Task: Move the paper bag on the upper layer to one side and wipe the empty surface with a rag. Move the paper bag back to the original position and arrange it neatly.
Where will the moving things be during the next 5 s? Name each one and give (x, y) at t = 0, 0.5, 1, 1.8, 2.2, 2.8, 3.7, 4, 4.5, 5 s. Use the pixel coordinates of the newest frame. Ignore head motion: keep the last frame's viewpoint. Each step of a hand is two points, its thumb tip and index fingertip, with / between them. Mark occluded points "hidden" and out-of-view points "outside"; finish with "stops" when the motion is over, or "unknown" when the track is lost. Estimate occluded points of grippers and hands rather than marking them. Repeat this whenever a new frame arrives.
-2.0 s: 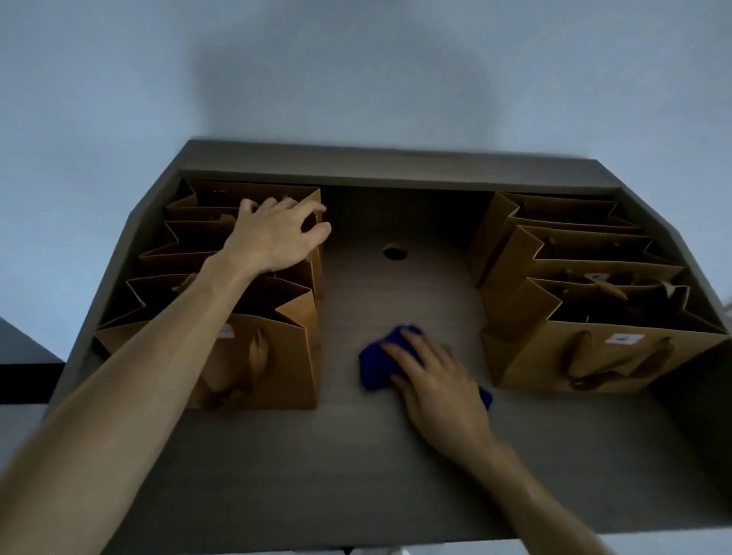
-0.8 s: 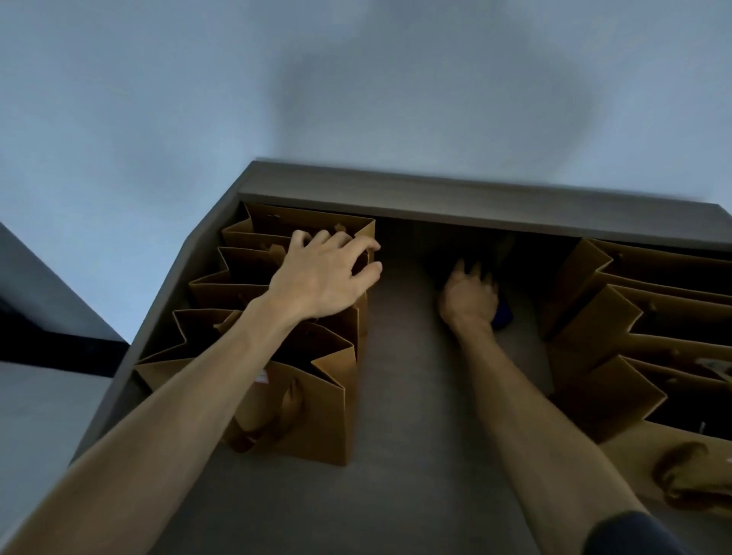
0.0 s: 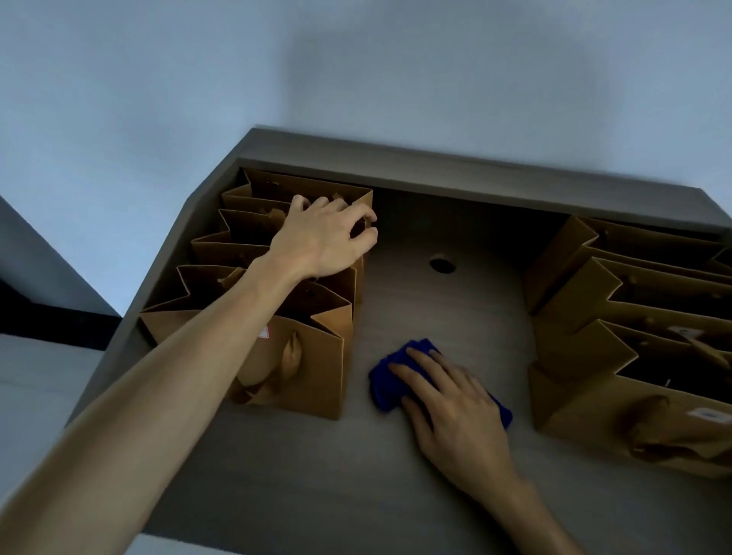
blue rag: (414, 378) (407, 306) (340, 477) (419, 527) (418, 540) (449, 521) stops
bunch of brown paper bags with label 1: (265, 298) (265, 298) (265, 298) (265, 298) (275, 296) (266, 299) (331, 287) (440, 303) (482, 313) (490, 322)
left hand: (374, 224)/(373, 212) (374, 226)/(373, 215) (372, 226)/(370, 216) (375, 224)/(372, 215) (368, 217)/(365, 199) (278, 224)/(290, 220) (320, 217)/(341, 210) (419, 226)/(440, 224) (465, 244)/(483, 236) (426, 282)/(445, 270)
right hand: (404, 401)/(397, 364) (400, 320)/(396, 292) (338, 525)/(305, 489) outside/(380, 539) outside/(372, 537) (326, 278)/(320, 247) (375, 251)/(371, 242) (486, 267)/(478, 253) (536, 281)/(528, 270) (473, 268)/(477, 257)

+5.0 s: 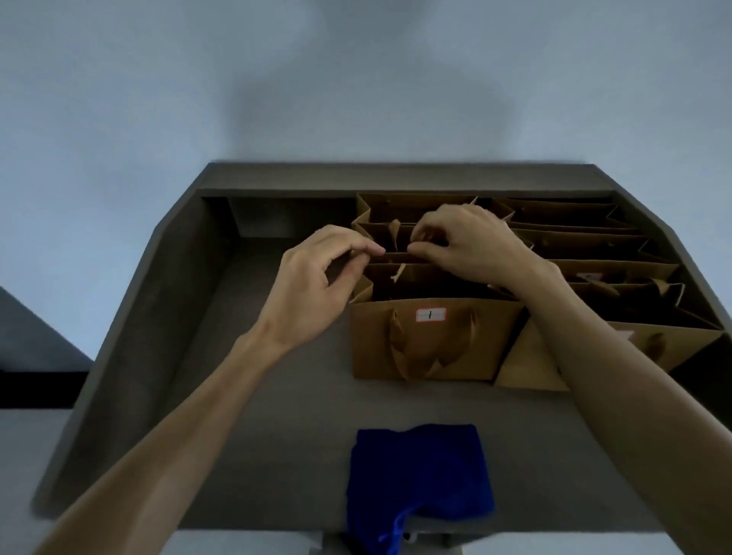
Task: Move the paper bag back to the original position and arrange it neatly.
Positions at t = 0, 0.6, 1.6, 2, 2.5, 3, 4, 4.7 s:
blue rag: (417, 475) (423, 467) (298, 318) (294, 358) (301, 317) (243, 342) (241, 291) (291, 261)
left hand: (362, 258)/(376, 246) (454, 515)/(474, 459) (320, 327)/(317, 296) (317, 368)/(316, 335) (322, 330)/(321, 298) (252, 349)/(252, 314) (246, 297)/(254, 265) (327, 253)/(326, 232)
right hand: (407, 246)/(411, 239) (334, 230)/(337, 218) (337, 234)/(339, 239) (334, 238)/(338, 242) (331, 237)/(337, 240) (331, 240)/(338, 238) (333, 239)/(336, 240) (334, 236)/(336, 245)

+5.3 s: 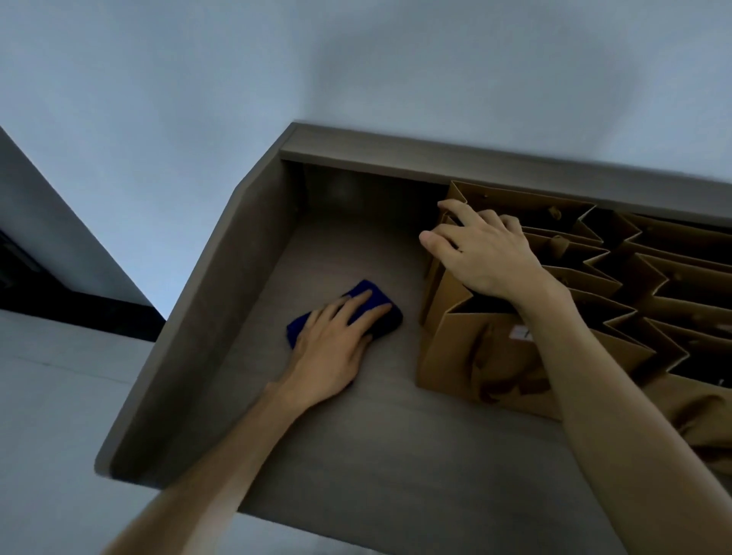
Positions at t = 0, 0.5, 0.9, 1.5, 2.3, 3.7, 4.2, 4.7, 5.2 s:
blue rag: (352, 314) (348, 391) (425, 458) (462, 473) (567, 199) (517, 153) stops
left hand: (369, 337)/(384, 302) (358, 420)/(367, 378) (433, 505)/(453, 450) (446, 521)/(463, 422) (499, 224)/(555, 149) (511, 271)/(530, 260) (495, 265)/(518, 252) (507, 248)/(523, 244) (504, 265)/(524, 264)
right hand: (425, 232)/(423, 233) (447, 215)/(449, 195) (545, 346)/(532, 327) (488, 512)/(480, 436) (616, 232)/(607, 166) (589, 319)/(569, 307) (560, 301)/(554, 291) (581, 345)/(562, 315) (581, 316)/(568, 284)

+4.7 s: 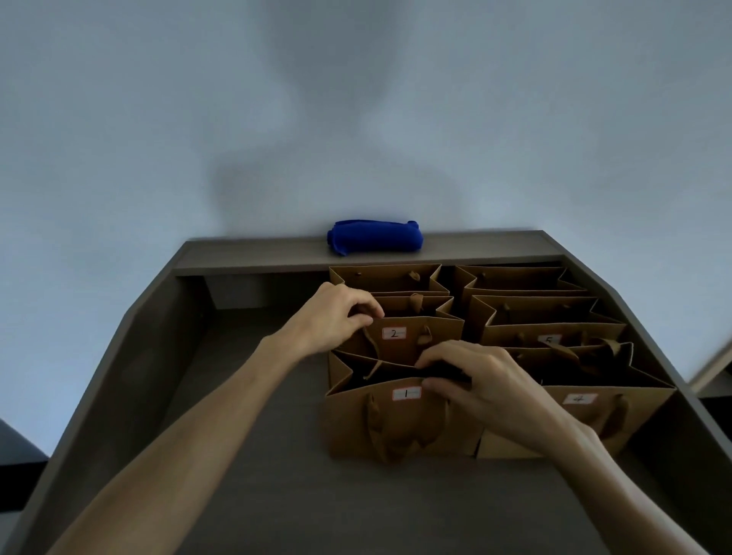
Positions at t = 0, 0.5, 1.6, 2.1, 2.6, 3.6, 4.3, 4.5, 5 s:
bunch of brown paper bags with label 1: (398, 366) (399, 366) (395, 366) (393, 366) (278, 381) (225, 376) (204, 369) stops
bunch of brown paper bags with label 4: (555, 366) (555, 366) (555, 366) (555, 366) (555, 366) (555, 366) (555, 366) (548, 367) (538, 358)
left hand: (373, 315)/(385, 308) (372, 330)/(388, 325) (377, 283)/(380, 281) (370, 302)/(379, 295) (249, 316)/(261, 306) (207, 310)/(216, 298) (486, 366)/(496, 352) (541, 393)/(545, 373) (528, 365)/(535, 354)
right hand: (430, 382)/(414, 361) (425, 358)/(415, 335) (427, 342)/(415, 334) (417, 333)/(406, 331) (288, 353)/(279, 350) (246, 348)/(236, 341) (578, 365)/(564, 359) (616, 388)/(604, 385) (590, 356)/(581, 352)

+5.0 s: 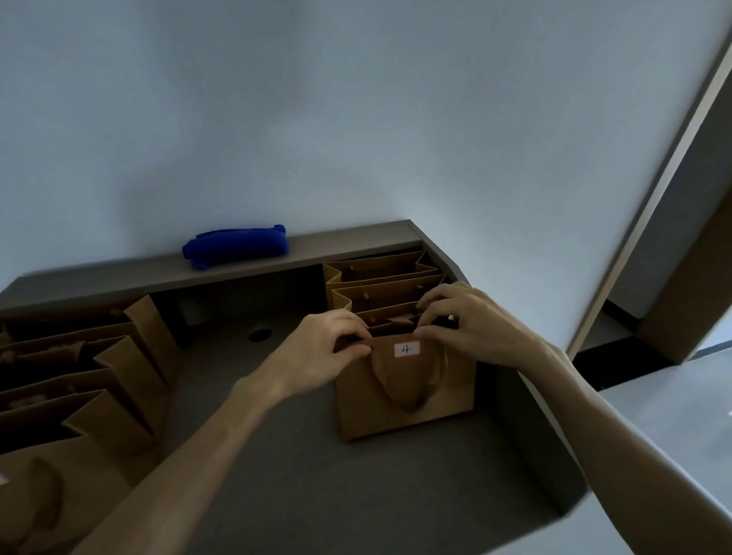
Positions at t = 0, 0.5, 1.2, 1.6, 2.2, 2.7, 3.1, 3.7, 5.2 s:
bunch of brown paper bags with label 4: (400, 339) (401, 352) (397, 350) (397, 353) (394, 352) (394, 347) (403, 357) (350, 358) (232, 379)
left hand: (366, 348)/(375, 337) (373, 311)/(376, 298) (367, 323)/(374, 320) (363, 278)/(366, 269) (360, 278)/(365, 275) (360, 282)/(368, 279) (368, 288)/(374, 288) (300, 302)/(307, 294) (178, 325)/(187, 312)
right hand: (417, 330)/(415, 327) (424, 336)/(415, 331) (421, 328)/(413, 325) (426, 332)/(417, 325) (422, 322)/(412, 318) (414, 313)/(406, 310) (415, 315)/(407, 317) (355, 323)/(345, 323) (223, 349)/(218, 343)

